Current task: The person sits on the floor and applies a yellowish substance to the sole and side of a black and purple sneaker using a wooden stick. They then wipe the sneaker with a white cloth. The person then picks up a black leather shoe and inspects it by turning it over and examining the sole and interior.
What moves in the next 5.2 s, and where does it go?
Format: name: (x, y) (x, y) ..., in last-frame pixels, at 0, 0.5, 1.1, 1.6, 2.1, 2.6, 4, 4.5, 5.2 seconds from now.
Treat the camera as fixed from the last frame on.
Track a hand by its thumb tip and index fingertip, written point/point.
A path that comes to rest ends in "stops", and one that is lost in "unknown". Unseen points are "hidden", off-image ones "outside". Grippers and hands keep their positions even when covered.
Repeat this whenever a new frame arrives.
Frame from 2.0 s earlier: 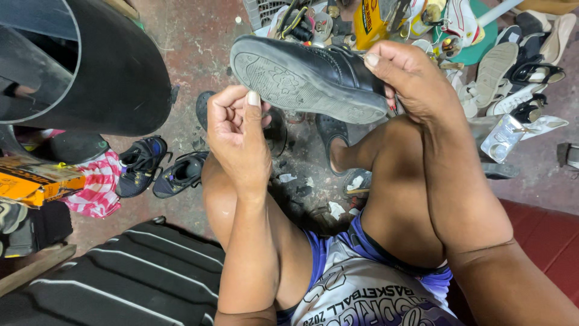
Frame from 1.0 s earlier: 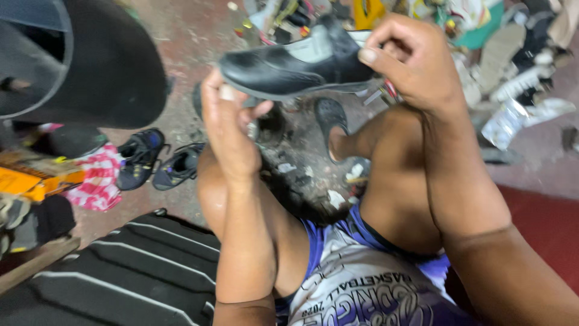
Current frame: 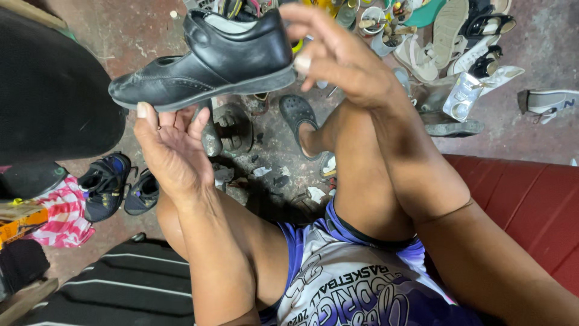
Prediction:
black leather strap shoe: (210, 65) (217, 58) (234, 56) (242, 57) (247, 59) (233, 55) (212, 39) (216, 38) (211, 33)
light grey insole: hidden hidden (217, 37) (224, 40) (230, 44) (226, 46) hidden hidden hidden
left hand: (137, 109)/(158, 84) (157, 106)/(159, 87) (181, 107)/(173, 86) (190, 109)/(177, 82) (196, 112)/(179, 81) (182, 116)/(167, 78) (233, 114)/(234, 86) (242, 119)/(237, 84) (247, 120)/(242, 92)
right hand: (306, 61)/(284, 8) (299, 65)/(276, 18) (324, 49)/(293, 10) (334, 43)/(301, 13) (338, 45)/(305, 15) (322, 65)/outside (278, 96)/(264, 30) (263, 105)/(248, 32) (271, 108)/(253, 42)

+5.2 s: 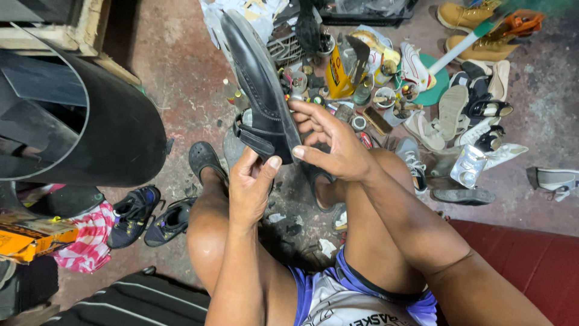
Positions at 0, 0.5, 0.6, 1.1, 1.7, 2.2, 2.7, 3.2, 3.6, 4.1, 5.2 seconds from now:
black leather strap shoe: (262, 95) (299, 97) (314, 101) (323, 118) (306, 141) (291, 143) (293, 141) (320, 97) (316, 101) (259, 115) (301, 92)
light grey insole: hidden (280, 119) (293, 121) (299, 140) (288, 163) (273, 167) (276, 163) (308, 122) (307, 126) (258, 143) (280, 118)
left hand: (279, 160)/(277, 139) (290, 170)/(292, 152) (291, 172)/(297, 158) (285, 172)/(301, 156) (277, 166)/(292, 151) (260, 168)/(273, 152) (261, 164)/(264, 148) (305, 169)/(288, 135) (298, 157)/(286, 128) (269, 143)/(266, 135) (271, 136)/(278, 135)
right hand: (299, 153)/(292, 104) (347, 118)/(313, 90) (365, 99)/(327, 79) (372, 108)/(323, 78) (373, 147)/(310, 112) (370, 147)/(308, 124) (378, 147)/(314, 119) (360, 103)/(327, 82) (360, 108)/(326, 90) (299, 124)/(265, 101) (319, 101)/(319, 75)

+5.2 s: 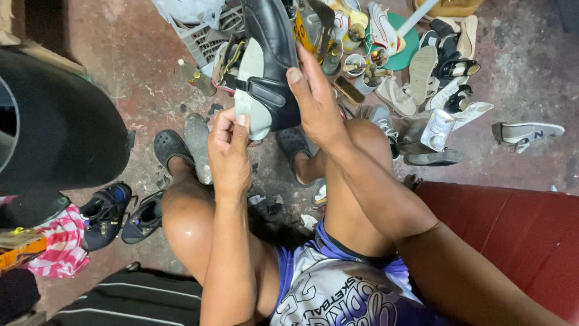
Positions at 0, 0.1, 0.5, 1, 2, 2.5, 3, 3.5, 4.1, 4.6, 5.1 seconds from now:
black leather strap shoe: (271, 63) (271, 65) (353, 51) (271, 94) (282, 130) (300, 87) (290, 111) (314, 123) (268, 110) (287, 119) (292, 135)
light grey insole: (252, 95) (253, 102) (281, 153) (259, 171) stops
left hand: (243, 116)/(251, 114) (235, 113)/(246, 111) (256, 152)/(240, 134) (289, 143)/(281, 130) (215, 149)/(210, 125) (230, 138)/(221, 122) (229, 137)/(223, 124) (213, 127)/(206, 140) (251, 144)/(255, 130) (213, 141)/(223, 132) (211, 139)/(226, 133)
right hand: (292, 73)/(289, 44) (294, 75)/(288, 54) (386, 48)/(341, 40) (315, 70)/(272, 90) (285, 91)/(253, 119) (292, 78)/(246, 77) (286, 97)/(253, 111) (313, 102)/(292, 99) (289, 79)/(271, 64) (308, 81)/(277, 85) (322, 90)/(277, 87)

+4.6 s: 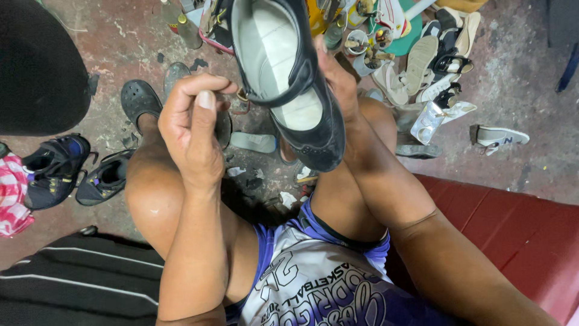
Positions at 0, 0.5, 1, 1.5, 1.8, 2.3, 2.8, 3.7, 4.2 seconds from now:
black leather strap shoe: (291, 83) (298, 101) (371, 94) (361, 88) (332, 93) (309, 79) (246, 71) (220, 106) (281, 128)
left hand: (206, 92)/(219, 84) (206, 89)/(223, 85) (184, 78)/(196, 88) (188, 84)/(202, 80) (186, 83)/(198, 78) (188, 86)/(200, 81) (215, 97)/(218, 66) (145, 100)/(172, 72) (191, 118)/(222, 107)
right hand: (323, 42)/(286, 41) (342, 53)/(288, 41) (349, 70)/(305, 70) (363, 42)/(306, 53) (358, 70)/(308, 61) (343, 65)/(310, 54) (245, 112)/(264, 35) (281, 140)/(266, 73) (318, 100)/(324, 51)

